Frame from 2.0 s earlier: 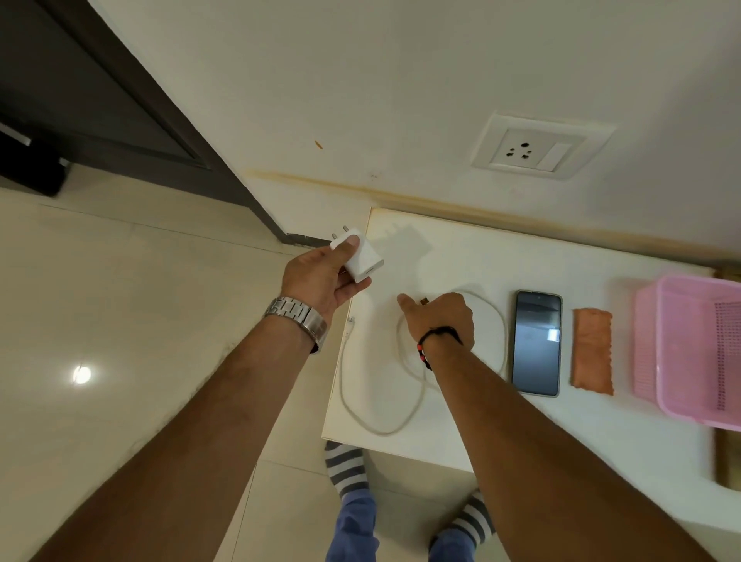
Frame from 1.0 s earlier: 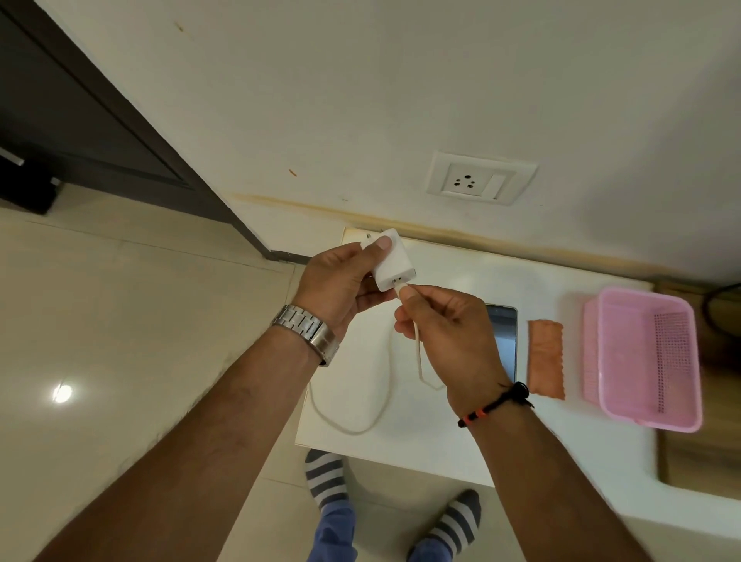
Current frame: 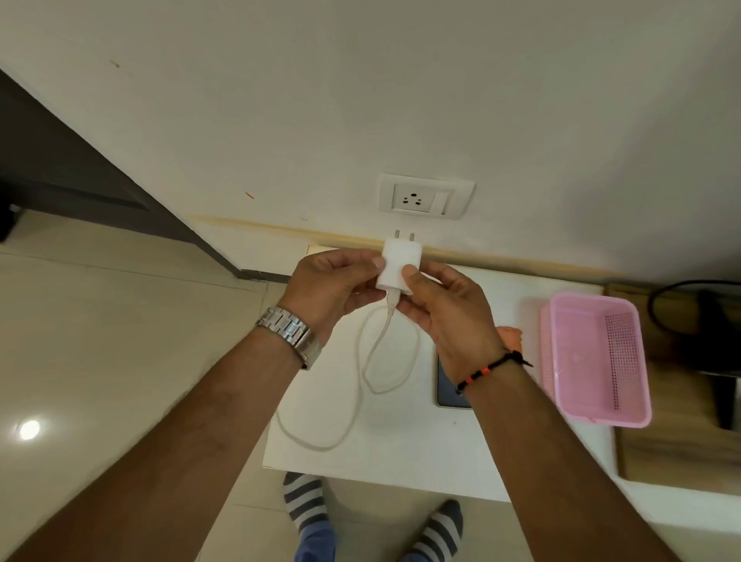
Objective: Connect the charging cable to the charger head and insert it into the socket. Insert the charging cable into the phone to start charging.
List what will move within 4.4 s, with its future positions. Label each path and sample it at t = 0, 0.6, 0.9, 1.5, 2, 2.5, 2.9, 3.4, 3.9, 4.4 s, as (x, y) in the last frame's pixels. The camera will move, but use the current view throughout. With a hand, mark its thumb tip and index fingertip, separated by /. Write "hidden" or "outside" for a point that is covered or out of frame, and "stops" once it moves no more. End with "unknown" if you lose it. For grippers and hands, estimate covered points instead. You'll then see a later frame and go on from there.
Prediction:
white charger head: (399, 264) (408, 234) (408, 228) (410, 220) stops
white charging cable: (359, 348) (360, 341) (359, 342) (361, 345) (377, 368) (326, 319) (369, 372) (362, 346) (290, 336) (290, 367)
left hand: (379, 266)/(379, 264) (398, 242)/(391, 235) (398, 238)/(390, 231) (396, 216)/(391, 223) (378, 375)/(387, 371) (312, 282)/(327, 287) (350, 313)/(355, 322) (339, 290)/(347, 288) (236, 316)/(241, 313) (266, 333)/(262, 334)
right hand: (409, 274)/(407, 265) (417, 248)/(419, 239) (419, 245)/(418, 233) (421, 228)/(422, 228) (403, 397)/(396, 370) (394, 351)/(398, 369) (396, 313)/(379, 311) (371, 317)/(341, 346) (441, 330)/(443, 340) (432, 321)/(428, 308)

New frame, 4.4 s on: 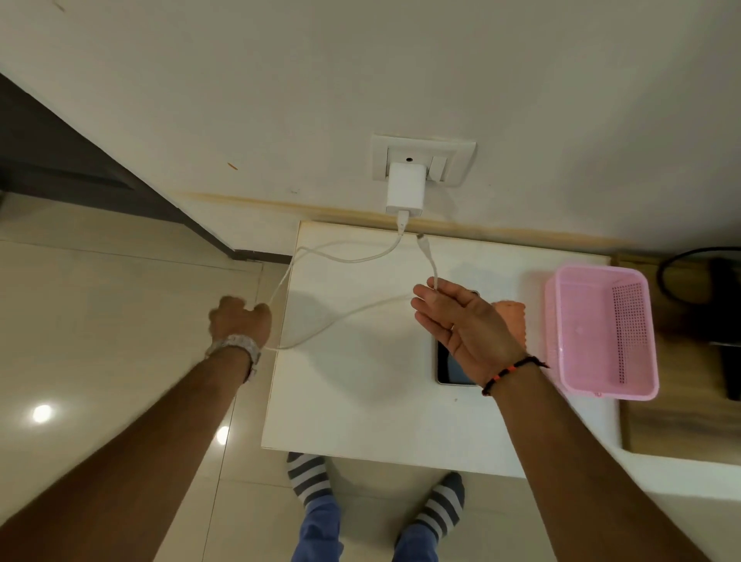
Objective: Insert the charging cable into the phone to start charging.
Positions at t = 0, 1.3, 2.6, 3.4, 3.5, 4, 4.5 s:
white charging cable: (284, 348) (288, 342) (284, 334) (280, 337) (279, 337) (276, 329) (277, 318)
black smartphone: (450, 359) (477, 341) (416, 280) (404, 278) (405, 278) (403, 280) (392, 295)
left hand: (258, 313)/(254, 315) (434, 329)/(437, 334) (395, 275)/(390, 281) (388, 271)/(383, 277) (388, 271)/(385, 277) (390, 279)/(391, 279) (373, 298)/(373, 290)
right hand: (430, 296)/(426, 283) (493, 329)/(476, 342) (424, 318)/(404, 335) (420, 317)/(402, 334) (419, 318)/(402, 335) (422, 330)/(411, 336) (402, 300)/(409, 290)

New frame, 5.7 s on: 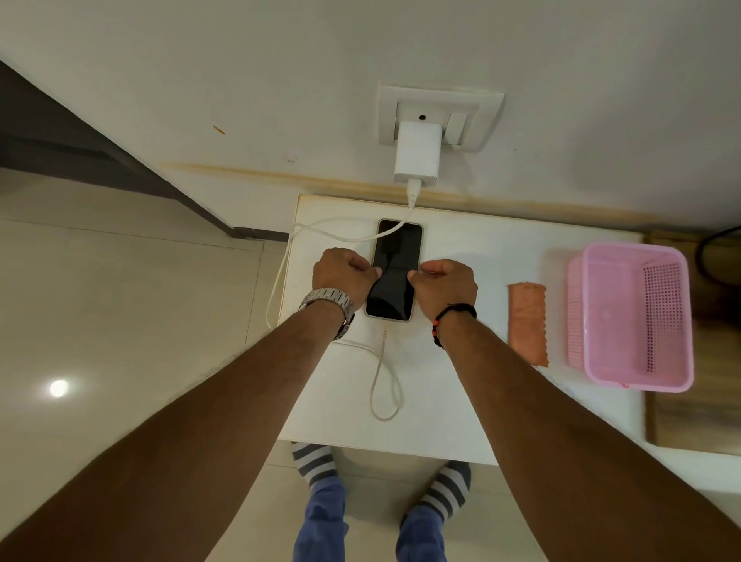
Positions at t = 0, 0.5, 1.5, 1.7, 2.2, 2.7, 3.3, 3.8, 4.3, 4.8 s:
white charging cable: (267, 315) (268, 316) (270, 319) (270, 319) (271, 345) (228, 331) (236, 320) (237, 319) (237, 319) (270, 350)
black smartphone: (394, 270) (394, 268) (392, 257) (391, 257) (391, 257) (391, 257) (398, 253) (396, 262) stops
left hand: (380, 269)/(370, 271) (378, 277)/(371, 281) (366, 279)/(366, 270) (364, 282)/(367, 280) (349, 382)/(358, 365) (313, 365)/(309, 359) (423, 274)/(371, 234) (410, 301)/(377, 291) (387, 156)/(383, 173) (408, 150)/(396, 165)
right hand: (412, 269)/(422, 267) (421, 281)/(420, 267) (425, 284)/(422, 265) (413, 301)/(416, 316) (378, 363)/(364, 367) (390, 363)/(397, 375) (394, 322)/(395, 330) (409, 307)/(411, 312) (423, 193)/(417, 197) (415, 197)/(415, 198)

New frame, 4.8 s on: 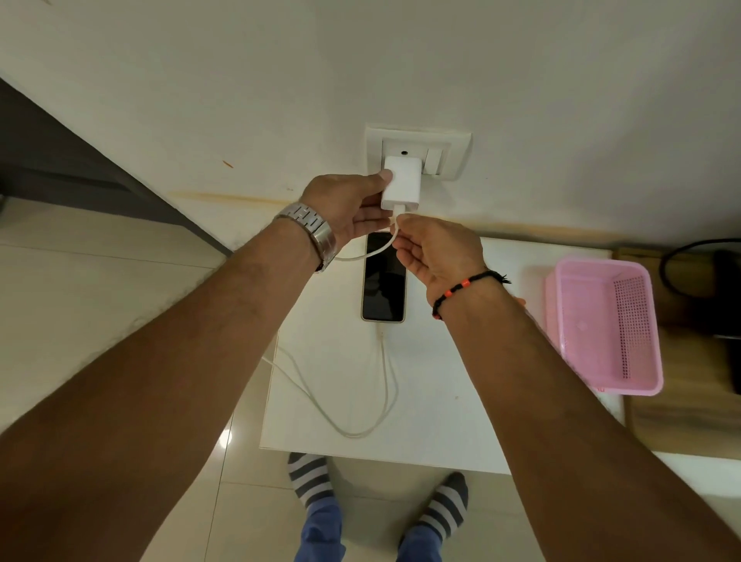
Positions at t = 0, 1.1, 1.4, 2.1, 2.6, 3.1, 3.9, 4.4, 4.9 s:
white charging cable: (270, 362) (243, 339) (243, 340) (257, 352) (260, 354) (259, 355) (243, 342) (275, 266) (279, 284)
left hand: (392, 179)/(383, 192) (294, 203)/(296, 202) (291, 211)/(295, 216) (276, 258)/(284, 266) (280, 265)/(289, 274) (278, 271)/(282, 279) (257, 304)/(257, 311) (268, 227)/(273, 228) (281, 252)/(285, 233)
right hand: (400, 219)/(399, 221) (459, 186)/(442, 176) (453, 190)/(447, 171) (445, 319)/(440, 318) (441, 337)/(436, 337) (433, 338)/(427, 338) (361, 256)/(360, 240) (361, 249)/(360, 245) (367, 275)/(376, 262)

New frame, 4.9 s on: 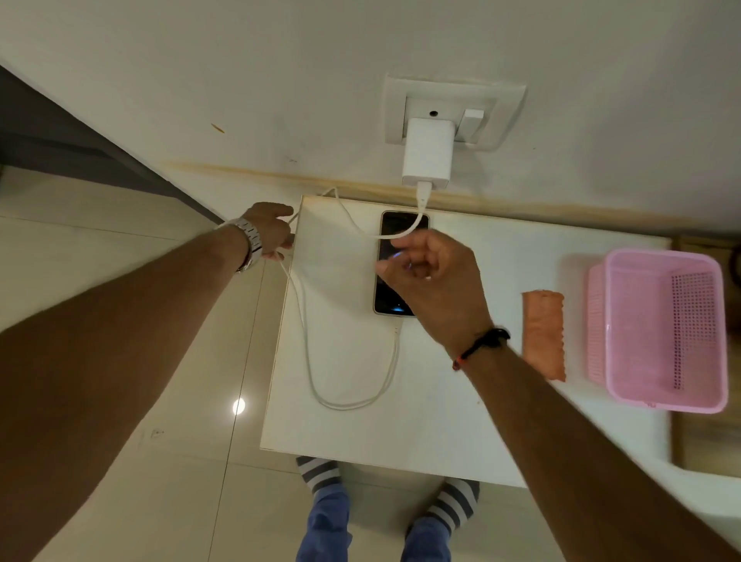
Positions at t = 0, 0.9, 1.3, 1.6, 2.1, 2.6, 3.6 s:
white charging cable: (285, 267) (291, 276) (296, 281) (292, 275) stops
orange cloth: (543, 334) (543, 334) (543, 334) (543, 334) (601, 354) (615, 364) (666, 375)
left hand: (285, 233)/(290, 211) (346, 433)/(348, 426) (359, 446)/(355, 428) (409, 377)/(403, 359) (544, 299)/(536, 283) (544, 310)/(534, 304) (579, 309)/(570, 301)
right hand: (383, 267)/(394, 251) (380, 375)/(386, 377) (380, 372)/(386, 376) (460, 357)/(462, 371) (556, 357)/(558, 376) (553, 361)/(550, 371) (568, 362)/(567, 364)

